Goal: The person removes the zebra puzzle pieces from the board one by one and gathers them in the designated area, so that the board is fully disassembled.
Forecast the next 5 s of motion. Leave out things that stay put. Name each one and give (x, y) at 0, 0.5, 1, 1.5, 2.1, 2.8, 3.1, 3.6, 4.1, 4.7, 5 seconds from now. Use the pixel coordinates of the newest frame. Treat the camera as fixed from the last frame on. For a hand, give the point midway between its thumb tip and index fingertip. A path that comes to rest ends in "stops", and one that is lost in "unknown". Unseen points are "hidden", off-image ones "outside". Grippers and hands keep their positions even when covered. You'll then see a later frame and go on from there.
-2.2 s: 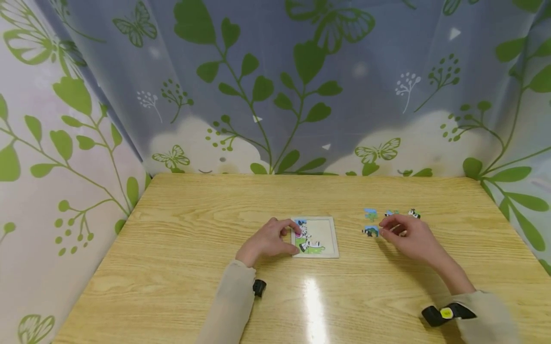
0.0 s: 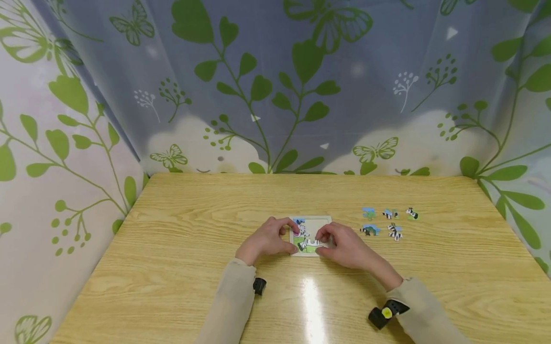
green and white zebra-legs puzzle piece: (313, 246) (317, 244) (336, 240) (364, 233) (396, 232) (419, 235) stops
left hand: (297, 239) (297, 239) (297, 240) (297, 239) (296, 239) (296, 239) (296, 239) (295, 240) (293, 223) stops
right hand: (316, 242) (321, 240) (339, 234) (366, 228) (398, 226) (418, 227) (417, 226) (417, 225) (392, 219) (343, 220) (324, 222)

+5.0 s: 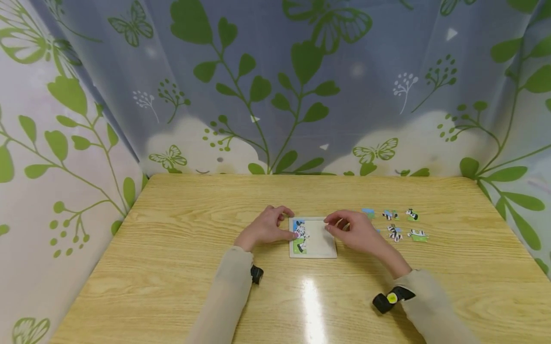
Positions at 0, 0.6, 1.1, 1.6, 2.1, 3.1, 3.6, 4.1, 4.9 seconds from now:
blue zebra-head corner puzzle piece: (299, 226) (299, 226) (298, 226) (298, 225) (298, 224) (297, 224) (312, 220) (345, 228) (375, 246)
left hand: (295, 223) (295, 224) (295, 224) (293, 225) (293, 225) (293, 225) (293, 225) (293, 228) (292, 237)
right hand: (324, 223) (307, 226) (303, 228) (303, 227) (302, 226) (302, 225) (315, 220) (346, 228) (375, 244)

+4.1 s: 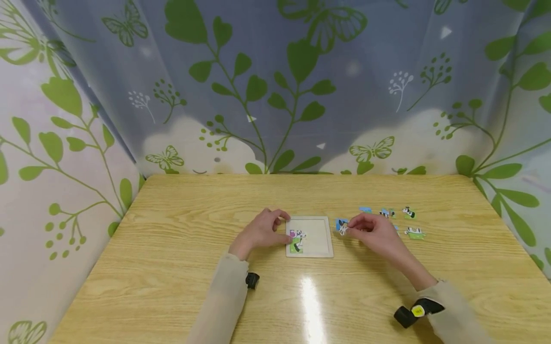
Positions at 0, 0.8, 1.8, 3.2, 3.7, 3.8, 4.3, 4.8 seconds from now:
blue zebra-head corner puzzle piece: (343, 226) (372, 244) hidden (372, 246) stops
right hand: (344, 227) (372, 243) (347, 233) (300, 232) (299, 233) (299, 232) (300, 229) (302, 226)

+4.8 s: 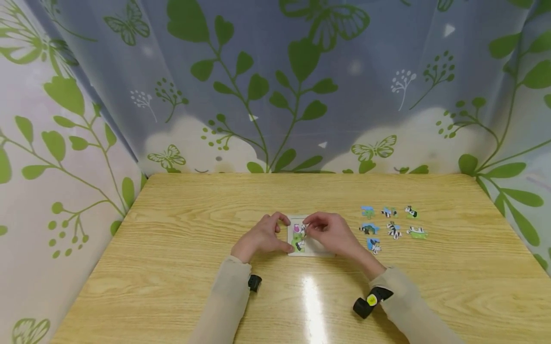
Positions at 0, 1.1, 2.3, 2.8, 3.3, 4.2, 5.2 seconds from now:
pink zebra-muzzle puzzle piece: (300, 230) (357, 233) (398, 248) stops
right hand: (304, 226) (359, 229) (397, 240) (396, 241) (383, 234) (334, 233) (305, 238)

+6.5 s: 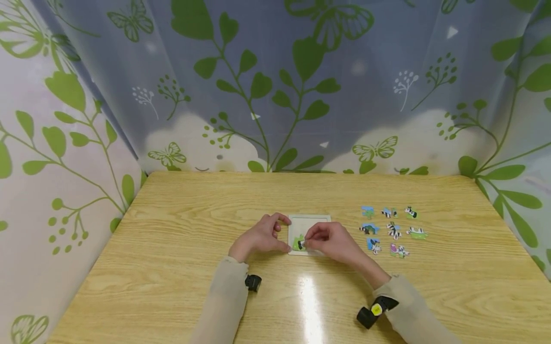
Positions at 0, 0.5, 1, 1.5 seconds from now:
green grass corner puzzle piece: (299, 244) (312, 242) (342, 236) (373, 239)
right hand: (305, 239) (317, 234) (344, 231) (373, 233)

